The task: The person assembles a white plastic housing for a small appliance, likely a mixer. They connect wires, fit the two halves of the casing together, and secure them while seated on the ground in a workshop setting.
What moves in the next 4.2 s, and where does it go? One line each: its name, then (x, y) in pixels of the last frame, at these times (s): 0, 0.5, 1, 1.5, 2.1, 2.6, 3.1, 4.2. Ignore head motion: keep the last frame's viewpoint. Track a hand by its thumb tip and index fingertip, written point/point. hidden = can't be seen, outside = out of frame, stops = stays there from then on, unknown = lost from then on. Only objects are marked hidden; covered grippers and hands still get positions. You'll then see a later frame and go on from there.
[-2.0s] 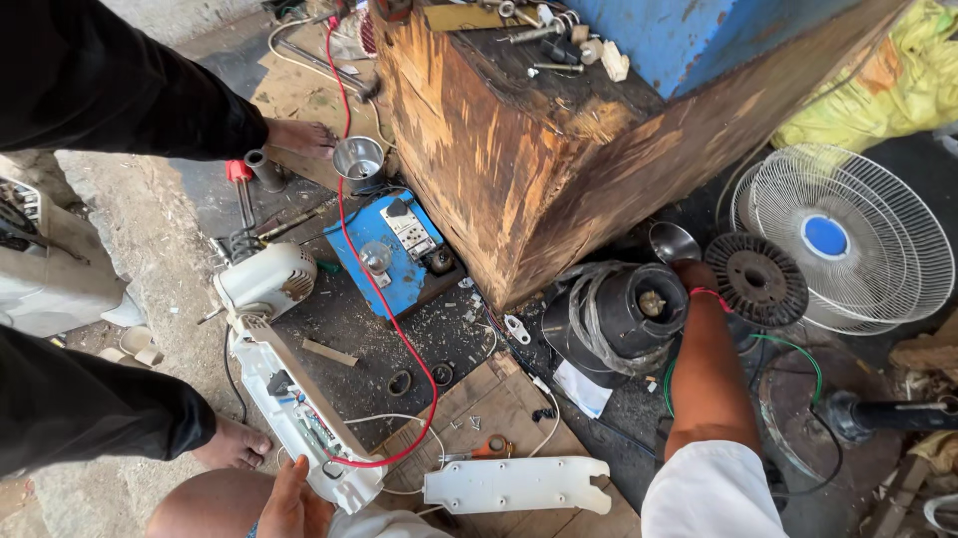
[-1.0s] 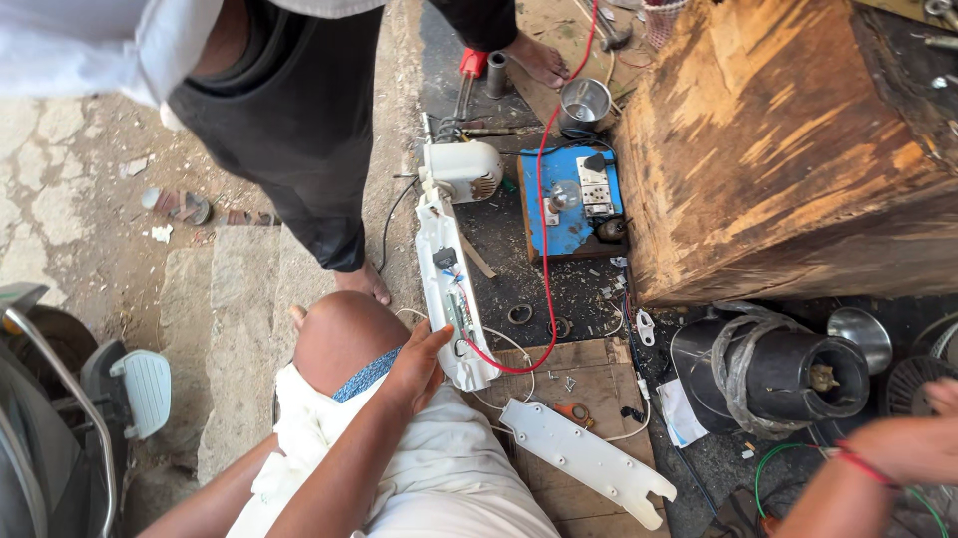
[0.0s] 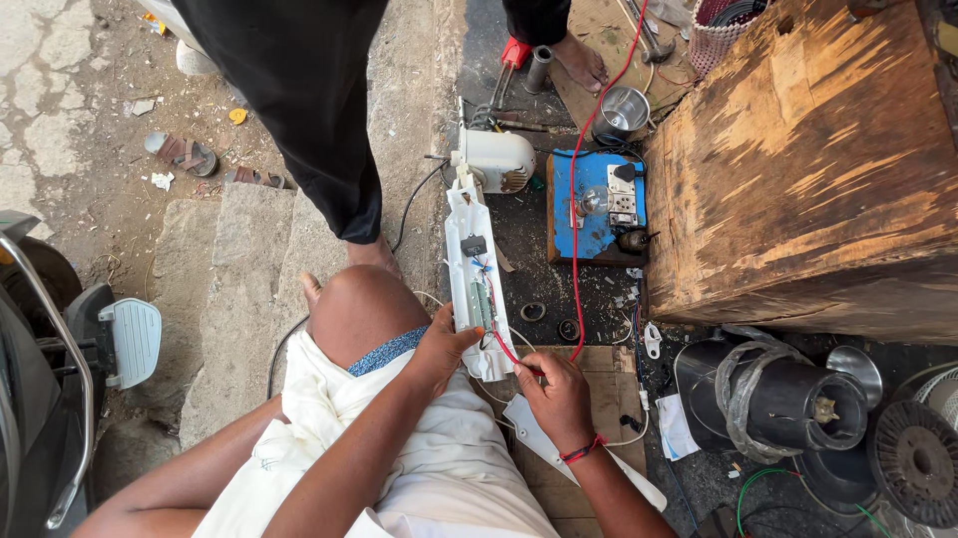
white fan body with motor: (476, 257) (475, 254) (475, 258) (471, 259) (469, 258) (464, 263) stops
left hand: (482, 328)/(475, 303) (480, 327)/(478, 299) (483, 328)/(475, 307) (486, 332)/(471, 308) (481, 334)/(472, 310) (460, 339)/(458, 319) (470, 342)/(467, 323) (457, 330)/(467, 321)
right hand: (518, 366)/(525, 366) (514, 361)/(521, 362) (515, 368)/(524, 368) (513, 379)/(522, 373) (594, 282)/(598, 276) (642, 115)/(640, 104) (633, 121)/(643, 117) (631, 96)/(627, 91)

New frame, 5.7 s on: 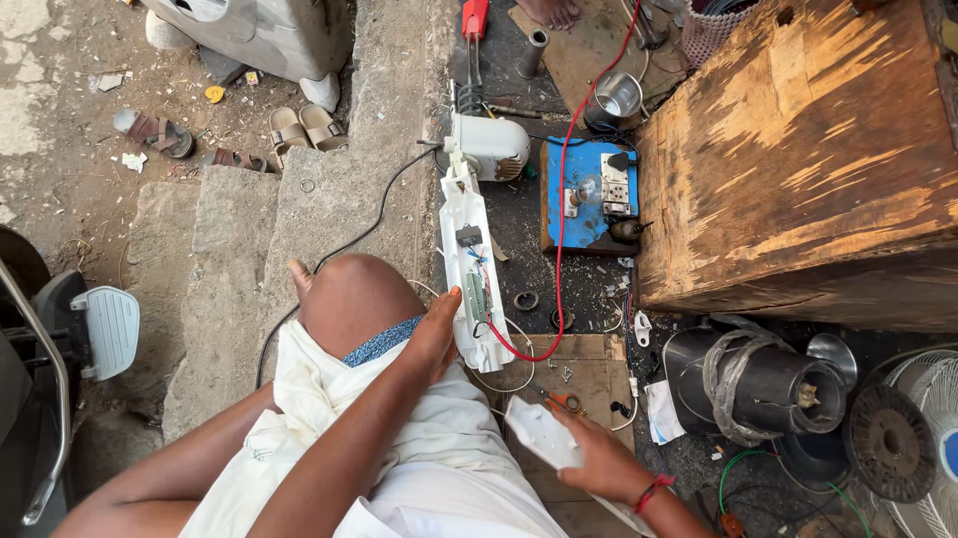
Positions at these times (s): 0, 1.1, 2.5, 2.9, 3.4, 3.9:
white fan body with motor: (470, 247) (469, 236) (467, 239) (472, 247) (484, 356) (486, 359)
white plastic housing cover: (566, 451) (545, 331) (569, 270) (533, 216) (462, 220) (467, 235)
left hand: (456, 291)/(470, 293) (433, 283)/(479, 290) (448, 294)/(454, 282) (453, 301)/(466, 290) (438, 295)/(470, 291) (456, 306)/(462, 291)
right hand: (562, 474)/(554, 407) (528, 319)/(512, 305) (612, 281)/(609, 269) (562, 192)/(549, 181) (489, 193)/(480, 190) (487, 210)/(480, 207)

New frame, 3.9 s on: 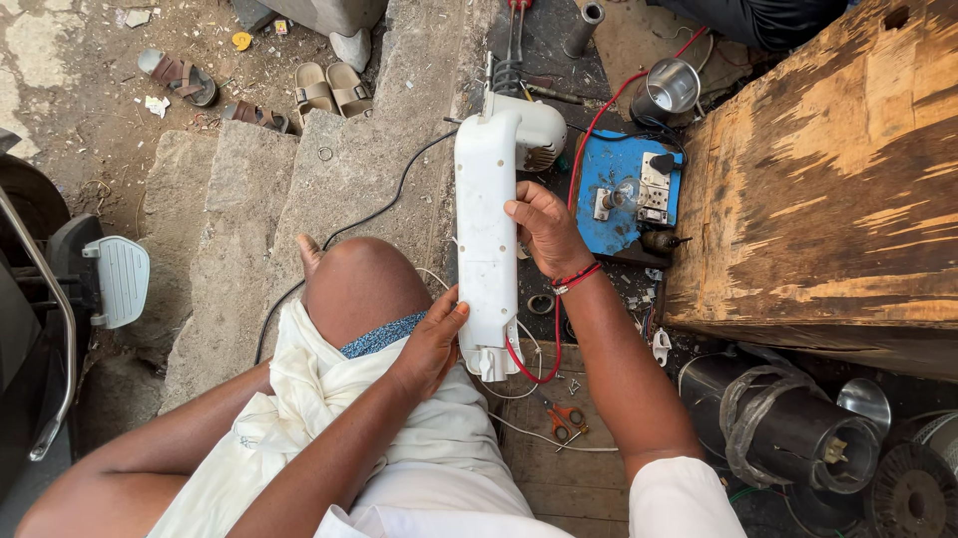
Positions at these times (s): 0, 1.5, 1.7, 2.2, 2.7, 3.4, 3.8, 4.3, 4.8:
white fan body with motor: (491, 362) (490, 370) (495, 368) (499, 358) (498, 360) (496, 357) (490, 266) (518, 239) (520, 243)
white plastic housing cover: (486, 233) (491, 243) (494, 245) (497, 244) (494, 248) (494, 254) (513, 251) (549, 259) (549, 264)
left hand: (465, 303)/(475, 285) (472, 313)/(470, 296) (462, 302)/(478, 292) (467, 297)/(483, 284) (476, 305)/(486, 282) (485, 308)/(470, 268) (495, 305)/(497, 279) (522, 319)/(524, 281) (506, 298)/(528, 307)
right hand: (512, 204)/(504, 199) (519, 220)/(511, 217) (523, 215)/(516, 214) (529, 205)/(523, 205) (521, 212)/(512, 210) (466, 222)/(515, 164) (486, 220)/(535, 156) (515, 216)/(551, 178) (527, 214)/(556, 187)

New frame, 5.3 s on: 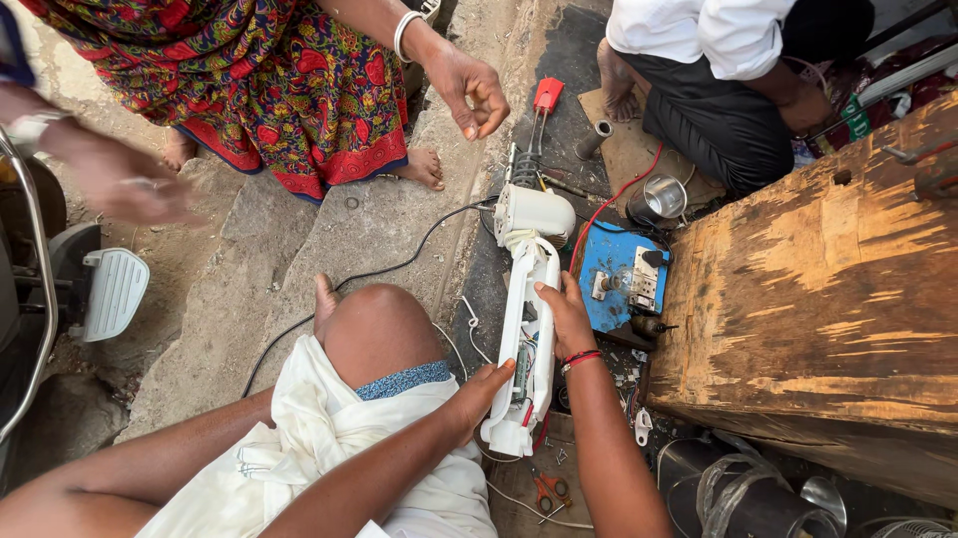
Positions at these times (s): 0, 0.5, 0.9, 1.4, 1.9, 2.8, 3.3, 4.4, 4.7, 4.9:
white plastic housing cover: (546, 338) (543, 335) (545, 330) (547, 339) (553, 347) (547, 356) (538, 356) (569, 316) (551, 324) (544, 329)
right hand: (541, 285)/(556, 270) (542, 280)/(554, 270) (544, 272)/(541, 263) (546, 288)/(543, 278) (549, 294)/(547, 284) (544, 301)/(542, 293) (535, 301)/(555, 290) (580, 272)/(610, 266) (552, 277)/(597, 272) (543, 284)/(590, 276)

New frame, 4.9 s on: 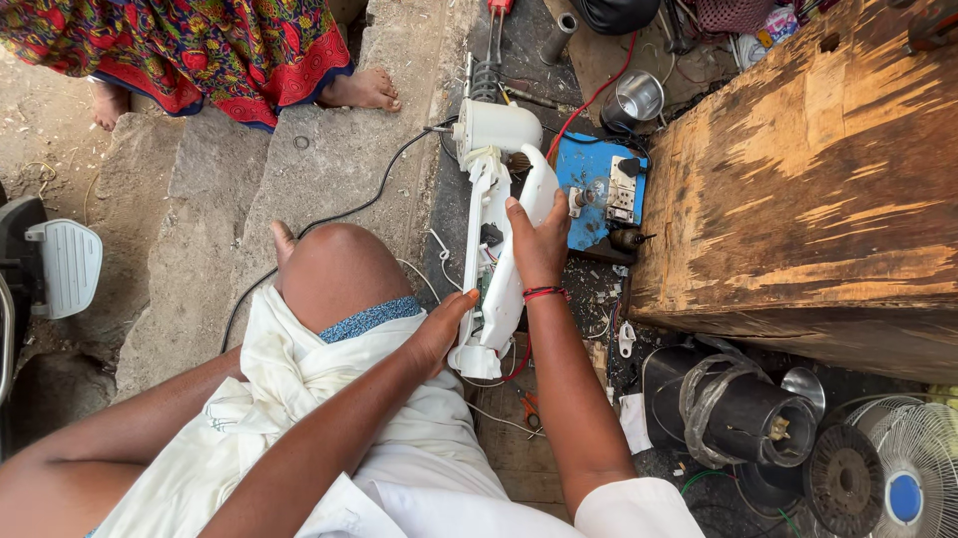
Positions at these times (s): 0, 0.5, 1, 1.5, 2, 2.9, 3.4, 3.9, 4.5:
white plastic housing cover: (516, 251) (523, 257) (533, 250) (550, 244) (550, 247) (598, 235) (534, 278) (492, 280) (491, 355)
left hand: (473, 293)/(485, 302) (475, 302)/(485, 304) (473, 322)/(469, 295) (482, 331)/(468, 296) (475, 333)/(465, 300) (467, 296)/(481, 295) (470, 289)/(485, 284) (462, 293)/(478, 288) (455, 297)/(473, 293)
right hand: (510, 203)/(561, 190) (523, 209)/(570, 197) (529, 222)/(574, 204) (543, 225)/(581, 213) (549, 226)/(582, 209) (627, 233)/(598, 170) (534, 296)/(531, 280) (512, 311)/(492, 296) (491, 314)/(509, 281)

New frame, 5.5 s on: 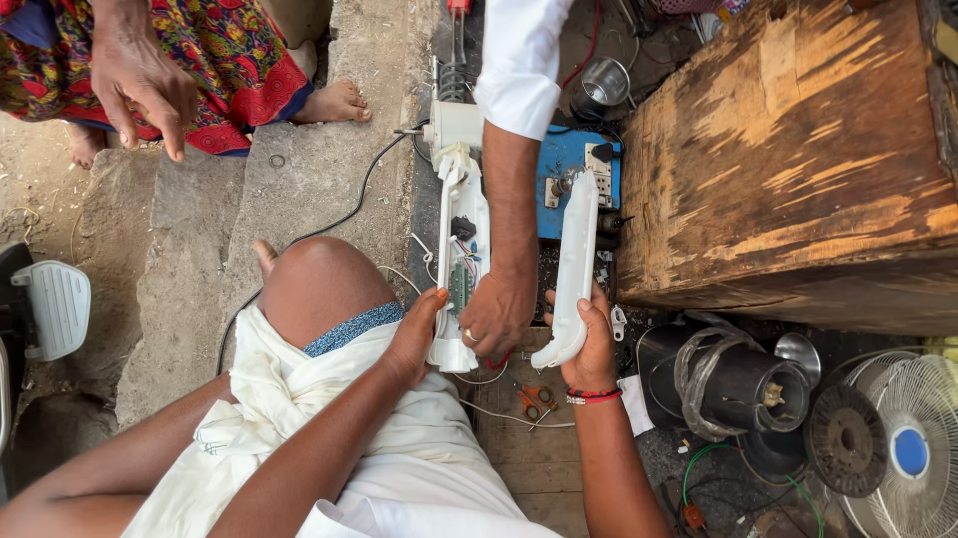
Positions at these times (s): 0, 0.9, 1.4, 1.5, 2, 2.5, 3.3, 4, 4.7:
white fan body with motor: (463, 239) (480, 233) (481, 220) (455, 341) (460, 344) (456, 225) (452, 227) (465, 233) (455, 226)
white plastic housing cover: (573, 269) (581, 256) (535, 259) (527, 261) (518, 260) (530, 266) (521, 262) (495, 256) (476, 260)
right hand: (584, 303)/(580, 272) (591, 300)/(585, 267) (553, 284)/(541, 261) (544, 285)/(533, 262) (536, 294)/(524, 266) (539, 308)/(529, 271) (525, 304)/(520, 266) (481, 292)/(502, 257) (460, 297)/(493, 264)

